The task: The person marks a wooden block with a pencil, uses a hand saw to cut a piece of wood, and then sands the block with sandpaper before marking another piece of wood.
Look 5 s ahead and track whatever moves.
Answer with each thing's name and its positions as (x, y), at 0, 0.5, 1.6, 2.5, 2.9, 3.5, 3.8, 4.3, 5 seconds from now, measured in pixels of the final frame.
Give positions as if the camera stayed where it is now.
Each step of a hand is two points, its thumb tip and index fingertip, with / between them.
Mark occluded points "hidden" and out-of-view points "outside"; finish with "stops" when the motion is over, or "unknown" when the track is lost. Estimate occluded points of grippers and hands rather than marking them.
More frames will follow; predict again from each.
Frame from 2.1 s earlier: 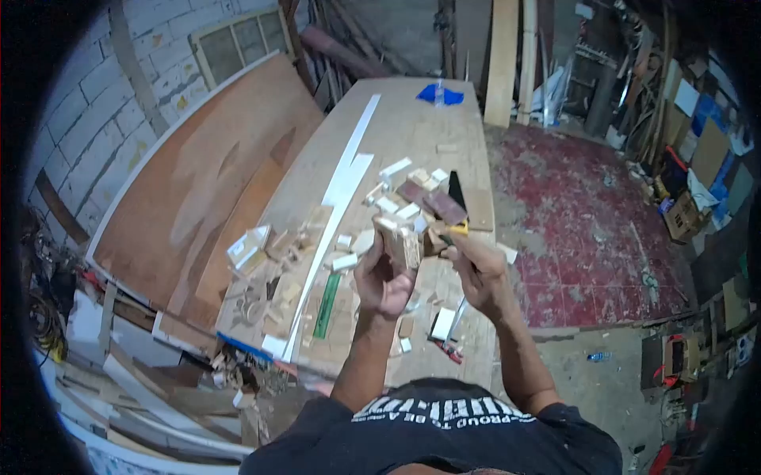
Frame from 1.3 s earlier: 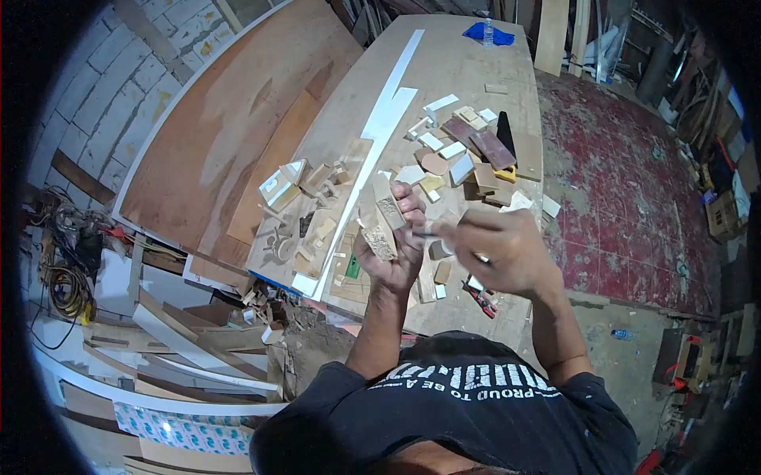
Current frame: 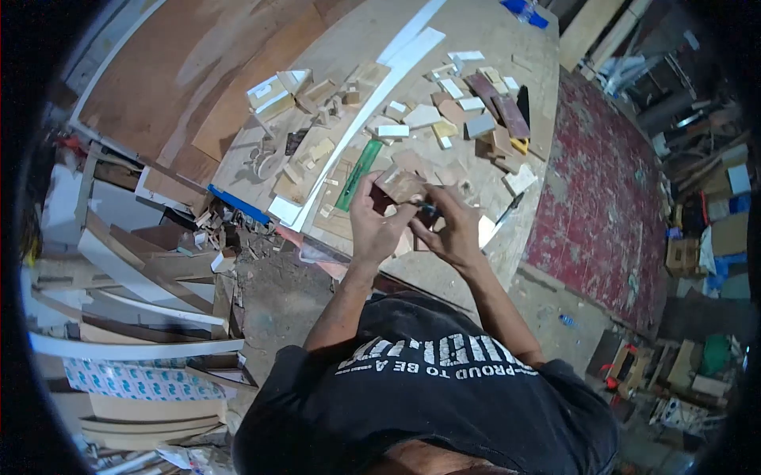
dark green pencil: (426, 208) (357, 259) (420, 236) (445, 222) (461, 216) (487, 217) (489, 216) (493, 215) (497, 207)
small brown plywood block: (395, 184) (345, 254) (384, 227) (378, 234) (404, 218) (430, 196) (431, 195) (435, 192) (431, 189)
rectangular plywood block: (407, 190) hidden (402, 237) (428, 170) stops
small tan wooden block: (444, 222) (444, 222) (444, 222) (440, 235) (450, 222) (458, 207) (461, 206) (463, 205) (448, 185)
left hand: (416, 200)/(397, 174) (357, 262)/(353, 253) (395, 236)/(393, 223) (382, 231)/(372, 220) (410, 225)/(399, 197) (443, 222)/(433, 176) (446, 225)/(436, 176) (450, 221)/(442, 174) (439, 191)/(429, 166)
right hand: (412, 219)/(425, 187) (356, 273)/(373, 264) (418, 242)/(415, 236) (437, 223)/(451, 233) (450, 224)/(442, 217) (465, 230)/(467, 198) (467, 228)/(469, 196) (470, 228)/(472, 196) (477, 221)/(480, 185)

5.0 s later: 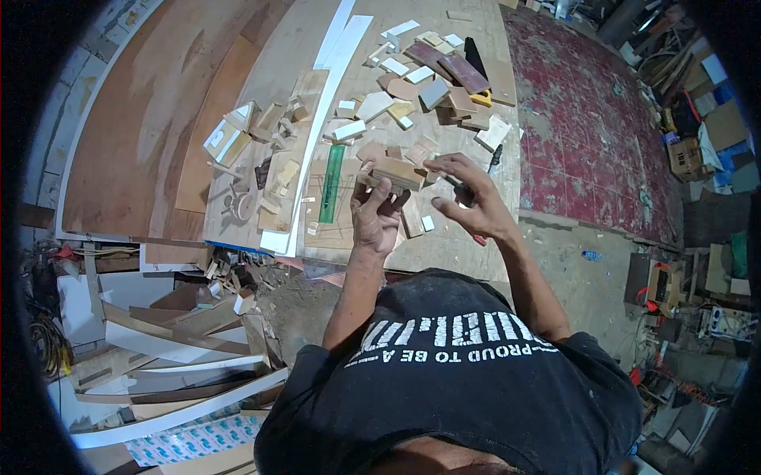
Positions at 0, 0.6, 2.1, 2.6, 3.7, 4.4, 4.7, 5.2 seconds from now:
dark green pencil: (453, 182) (446, 179) (425, 178) (424, 179) (392, 181) (401, 175) stops
small brown plywood block: (383, 184) (407, 184) (392, 187) (392, 188) (356, 224) (440, 252) (440, 261) (439, 259)
small tan wooden block: (400, 173) (419, 174) (407, 168) (410, 173) (364, 210) (485, 233) (505, 229) (507, 227)
left hand: (389, 185)/(375, 161) (421, 195)/(399, 159) (405, 191)/(391, 172) (404, 195)/(394, 179) (355, 231)/(343, 211) (430, 257)/(432, 246) (438, 272)/(447, 251) (465, 263)/(464, 252)
right hand: (436, 203)/(428, 164) (426, 196)/(419, 167) (444, 195)/(439, 175) (451, 195)/(439, 176) (386, 194)/(381, 182) (496, 239)/(493, 227) (518, 234)/(516, 222) (513, 235)/(515, 223)

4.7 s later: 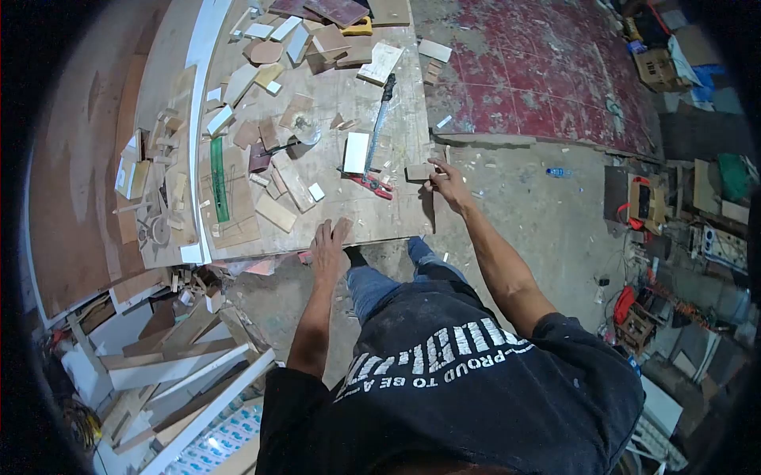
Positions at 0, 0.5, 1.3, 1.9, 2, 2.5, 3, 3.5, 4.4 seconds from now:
hand saw with yellow handle: (358, 19) (358, 19) (358, 19) (351, 7) (352, 5) outside (536, 174) (469, 218) (439, 238)
left hand: (338, 245)/(341, 220) (365, 228)/(360, 216) (337, 231)/(331, 222) (298, 293)/(291, 288) (313, 306)/(306, 301) (344, 273)/(337, 268) (426, 174)/(422, 159) (427, 175)/(422, 158) (421, 169)/(418, 154)
right hand: (433, 176)/(428, 161) (419, 181)/(420, 166) (374, 115)/(373, 102) (356, 35)/(355, 20) (358, 32)/(354, 20) (441, 1)/outside (530, 205)/(536, 201) (469, 254)/(474, 242) (437, 280)/(446, 264)

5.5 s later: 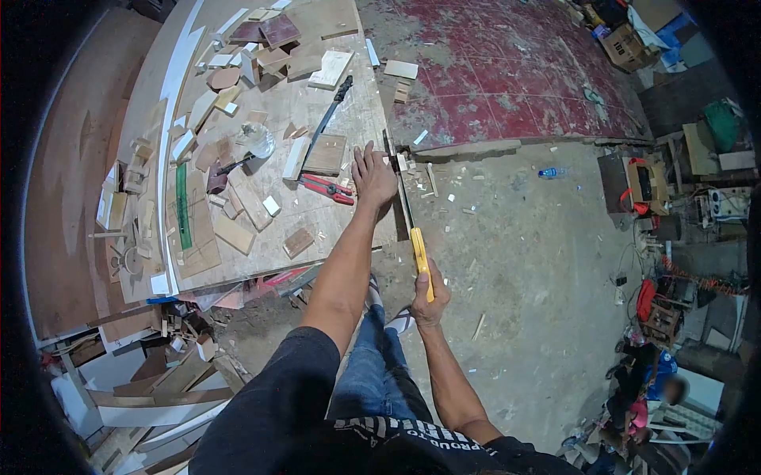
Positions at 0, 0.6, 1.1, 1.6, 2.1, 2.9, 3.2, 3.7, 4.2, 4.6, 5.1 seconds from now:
hand saw with yellow handle: (413, 227) (419, 236) (416, 232) (412, 213) (419, 242) (409, 197) (411, 194) (419, 235) (412, 208) (417, 235) (410, 201)
right hand: (423, 272)/(428, 257) (433, 283)/(435, 269) (427, 280)/(431, 266) (427, 265)/(431, 249) (431, 289)/(434, 273) (425, 257)/(430, 240) (423, 237)/(428, 221) (427, 273)/(432, 257) (421, 253)/(426, 237) (426, 281)/(430, 263) (419, 246)/(425, 229)

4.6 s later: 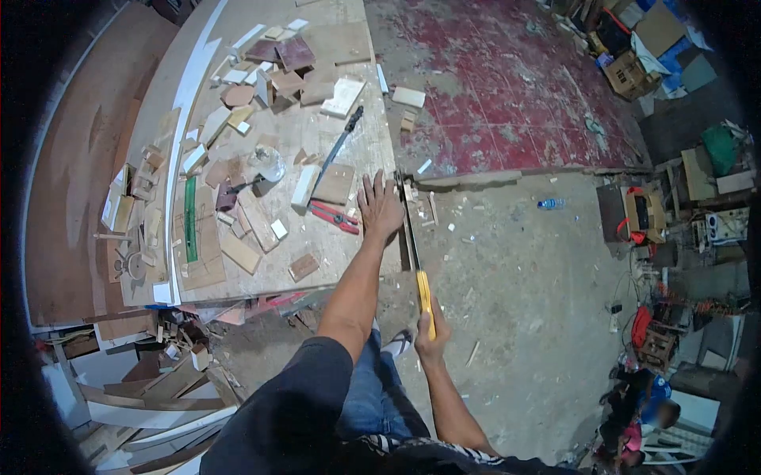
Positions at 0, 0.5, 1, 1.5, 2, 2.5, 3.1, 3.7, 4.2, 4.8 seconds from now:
hand saw with yellow handle: (419, 267) (413, 234) (432, 297) (423, 244) (417, 234) (410, 196) (412, 200) (408, 184) (412, 201) (415, 195)
right hand: (425, 311)/(429, 294) (419, 278)/(426, 262) (441, 340)/(449, 323) (428, 294)/(441, 272) (418, 281)/(426, 261) (420, 242)/(428, 223) (418, 235)/(424, 217) (410, 209)/(419, 193) (412, 227)/(422, 214) (418, 226)/(431, 205)

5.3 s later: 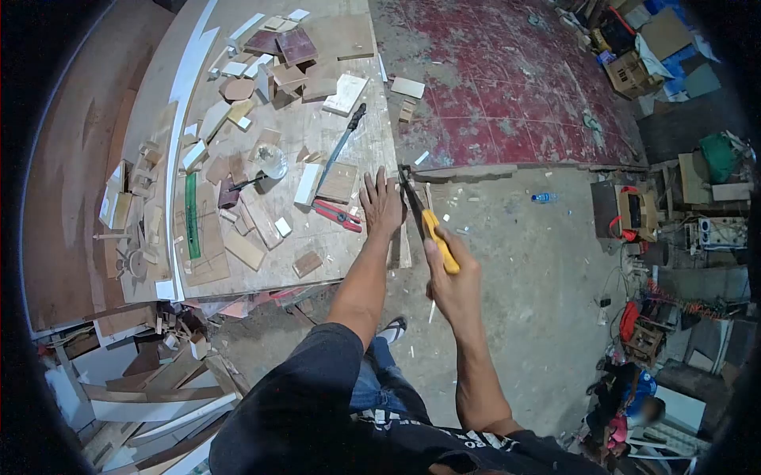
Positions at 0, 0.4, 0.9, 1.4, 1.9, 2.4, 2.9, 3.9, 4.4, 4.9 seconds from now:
hand saw with yellow handle: (426, 214) (423, 204) (412, 178) (418, 195) (430, 209) (427, 207) (429, 217) (418, 181) (424, 204) (413, 185)
right hand: (431, 245)/(436, 232) (427, 229)/(435, 215) (414, 189)/(418, 183) (423, 216)/(428, 205) (434, 234)/(437, 223) (433, 235)/(437, 220) (437, 247)/(440, 233) (425, 195)/(428, 189) (429, 234)/(432, 220) (418, 213)/(421, 201)

